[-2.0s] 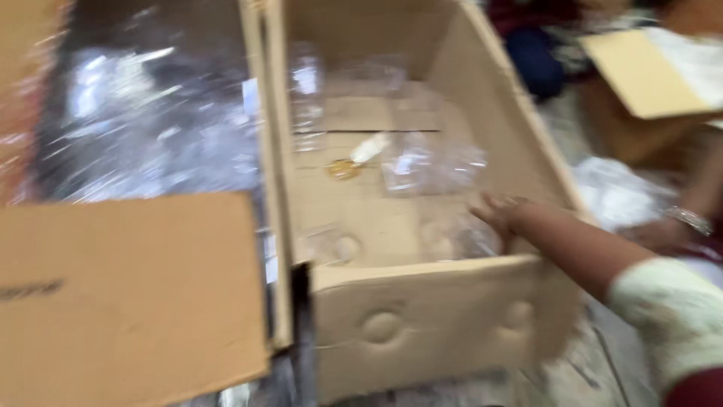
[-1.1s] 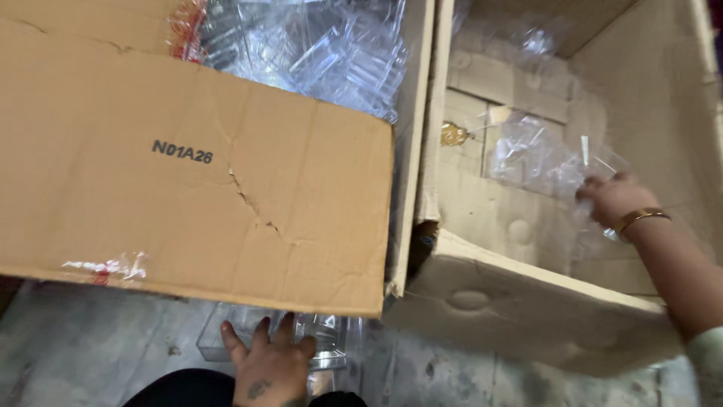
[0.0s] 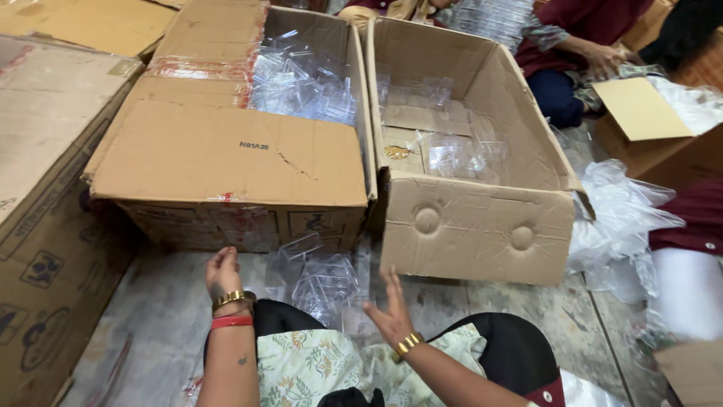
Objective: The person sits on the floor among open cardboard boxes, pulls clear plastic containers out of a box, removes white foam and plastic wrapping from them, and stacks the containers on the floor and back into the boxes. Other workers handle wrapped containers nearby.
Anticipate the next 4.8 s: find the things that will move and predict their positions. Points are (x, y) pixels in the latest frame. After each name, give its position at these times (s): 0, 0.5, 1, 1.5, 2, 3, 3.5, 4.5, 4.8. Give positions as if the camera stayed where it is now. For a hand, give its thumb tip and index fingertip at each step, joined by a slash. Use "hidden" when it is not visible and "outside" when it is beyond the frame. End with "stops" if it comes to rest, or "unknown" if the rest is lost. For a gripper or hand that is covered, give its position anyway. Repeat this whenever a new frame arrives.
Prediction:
cardboard box with red tape, marked N01A26: (243, 130) (243, 130) (243, 130) (239, 126) (246, 138) (236, 150) (241, 149) (272, 168) (264, 167)
handful of clear plastic containers: hidden hidden hidden hidden hidden hidden (315, 184) (388, 317) (384, 342)
left hand: (232, 240)/(226, 239) (316, 337)/(295, 324) (295, 341)/(268, 323) (317, 143)/(298, 121) (213, 182)/(194, 178) (247, 207)/(222, 197) (235, 210)/(215, 199) (221, 199)/(218, 186) (223, 204)/(212, 191)
right hand: (363, 309)/(383, 275) (351, 340)/(352, 342) (348, 356)/(367, 358) (373, 336)/(378, 347) (377, 324)/(375, 331) (336, 189)/(304, 173) (329, 179)/(307, 171) (414, 332)/(408, 315) (390, 330)/(410, 313)

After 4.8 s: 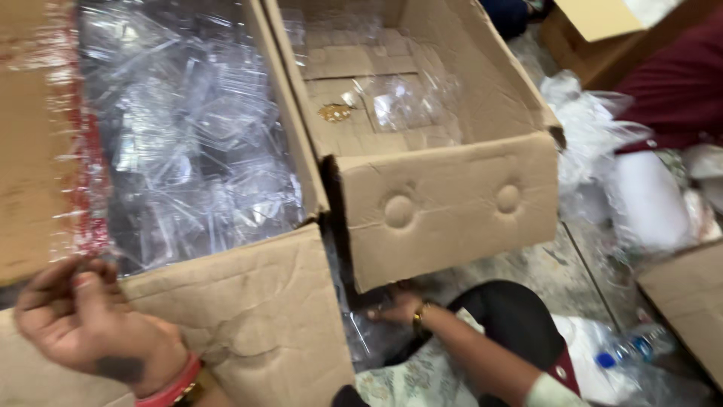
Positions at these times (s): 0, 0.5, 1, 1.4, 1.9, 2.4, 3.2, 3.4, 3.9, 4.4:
cardboard box with red tape, marked N01A26: (147, 192) (111, 208) (112, 221) (119, 200) stops
handful of clear plastic containers: hidden hidden hidden (260, 211) (447, 223) (393, 310) (371, 325) (369, 322) (366, 305) hidden
clear plastic container half: hidden hidden hidden hidden hidden hidden hidden (182, 115) (433, 330) (363, 334)
left hand: (87, 281)/(55, 272) (89, 283)/(60, 278) (89, 286)/(58, 280) (148, 263)/(91, 249) (173, 243)/(141, 212) (183, 261)/(195, 193) (171, 231)/(179, 184) (163, 202)/(160, 139) outside/(417, 357) (369, 393)/(357, 348)
right hand: (374, 316)/(389, 287) (303, 222)/(253, 191) (301, 231)/(222, 233) (256, 219)/(223, 219) (435, 249)/(411, 212) (416, 317)/(394, 301) (393, 320)/(367, 298) (390, 310)/(365, 298) (392, 286)/(385, 281) (409, 247)/(399, 254)

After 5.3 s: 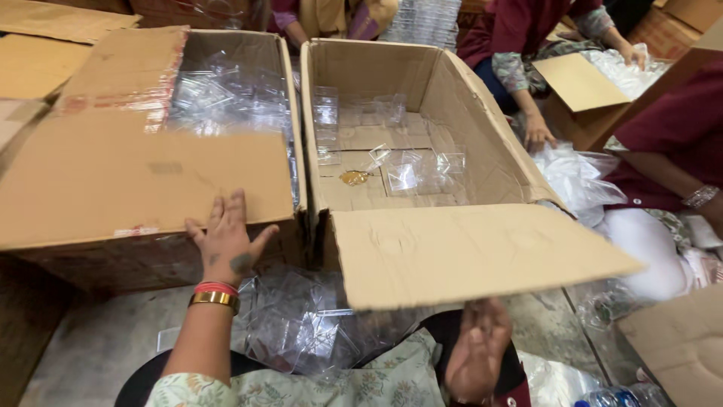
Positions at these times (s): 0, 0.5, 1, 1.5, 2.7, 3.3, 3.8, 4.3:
cardboard box with red tape, marked N01A26: (158, 153) (196, 159) stops
mostly empty cardboard box with yellow flap: (429, 175) (413, 158) (409, 151) (401, 151) (393, 154) stops
clear plastic container: hidden hidden hidden (290, 285) (267, 272) (287, 273) (334, 264) (325, 243)
left hand: (277, 227)/(236, 186) (285, 298)/(256, 267) (305, 315)/(273, 278) (297, 322)/(286, 298) (263, 295)/(262, 275) (282, 296)/(271, 278) (342, 320)/(322, 266) (338, 328)/(326, 273)
right hand: (466, 325)/(486, 296) (395, 241)/(408, 208) (388, 270)/(428, 241) (394, 260)/(428, 228) (401, 285)/(401, 276) (366, 300)/(382, 265) (350, 317)/(354, 277) (351, 332)/(346, 292)

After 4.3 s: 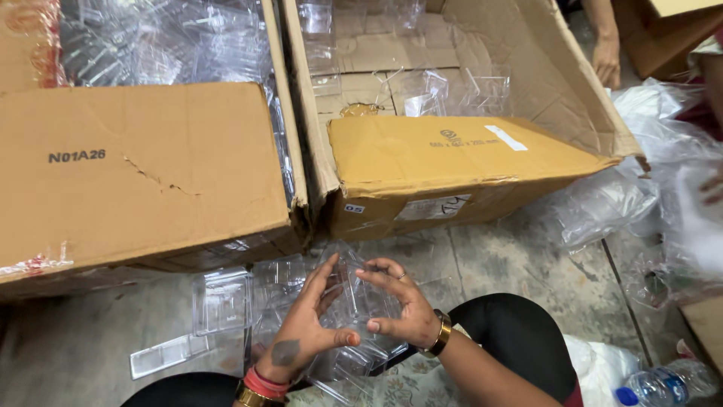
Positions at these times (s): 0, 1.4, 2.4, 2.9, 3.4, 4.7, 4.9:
clear plastic container: (352, 300) (493, 261) stops
clear plastic container: hidden hidden hidden (343, 305) (358, 295) (362, 296) (364, 298)
left hand: (358, 342)/(334, 256) (279, 282)/(281, 252) (309, 290)/(273, 277) (337, 322)/(308, 249) (346, 329)/(338, 275) (355, 342)/(350, 290) (358, 347)/(351, 289)
right hand: (371, 332)/(360, 277) (501, 242)/(503, 253) (404, 278)/(408, 232) (381, 311)/(370, 261) (382, 328)/(365, 274) (384, 337)/(363, 280) (382, 341)/(362, 283)

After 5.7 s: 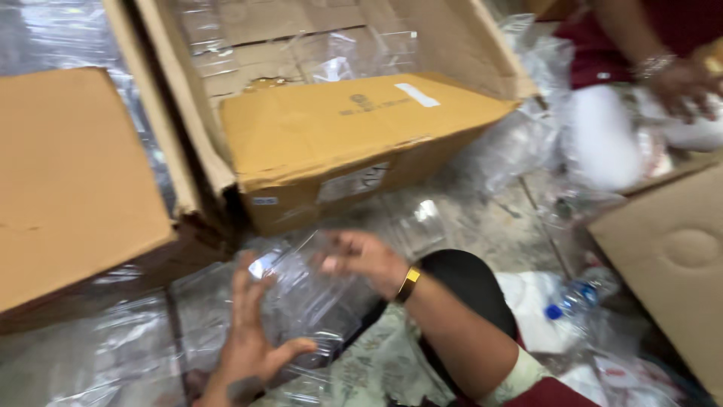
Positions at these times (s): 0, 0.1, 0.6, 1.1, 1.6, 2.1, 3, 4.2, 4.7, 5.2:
clear plastic container: (311, 271) (372, 236) (427, 214) stops
clear plastic container: hidden hidden hidden (221, 307) (260, 282) (254, 286) (266, 292) (273, 291) (258, 305) (286, 319)
left hand: (311, 339)/(268, 275) (296, 329)/(243, 263) (279, 358)/(254, 294) (219, 292)/(228, 287) (219, 273)/(231, 271) (276, 293)/(229, 253) (275, 329)/(236, 261) (294, 341)/(263, 269) (247, 300)/(244, 265) (257, 304)/(272, 301)
right hand: (337, 260)/(324, 235) (387, 230)/(380, 205) (437, 203)/(445, 193) (316, 301)/(314, 256) (302, 292)/(292, 269) (291, 289)/(278, 272) (290, 323)/(283, 260) (298, 330)/(279, 295) (281, 345)/(274, 276) (309, 316)/(278, 281)

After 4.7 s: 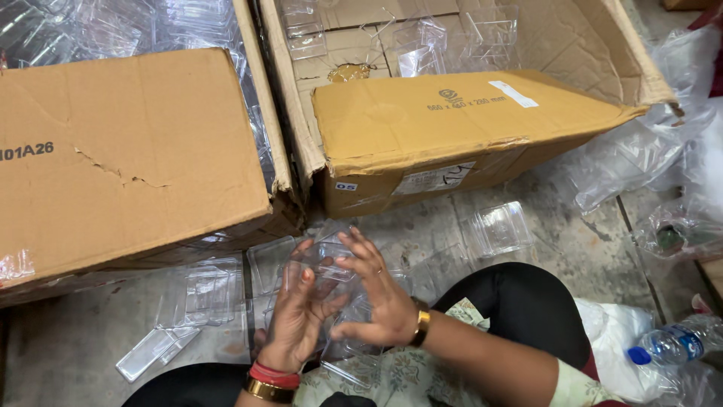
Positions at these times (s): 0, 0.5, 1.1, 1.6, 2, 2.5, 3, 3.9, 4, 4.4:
clear plastic container: (328, 283) (349, 301) (344, 260) (338, 258) (334, 267) (340, 270) (347, 263) (518, 212) stops
left hand: (314, 275)/(313, 242) (320, 280)/(332, 280) (315, 273)/(305, 249) (310, 280)/(298, 238) (333, 289)/(308, 239) (337, 280)/(313, 242) (298, 260)/(297, 233) (359, 296)/(366, 271) (353, 281)/(359, 264) (353, 264)/(339, 243)
right hand: (340, 323)/(341, 257) (368, 301)/(343, 262) (364, 287)/(353, 227) (367, 283)/(360, 224) (357, 300)/(351, 234) (348, 313)/(348, 244) (373, 271)/(372, 238) (464, 218)/(472, 194) (406, 245)/(409, 215) (384, 275)/(372, 251)

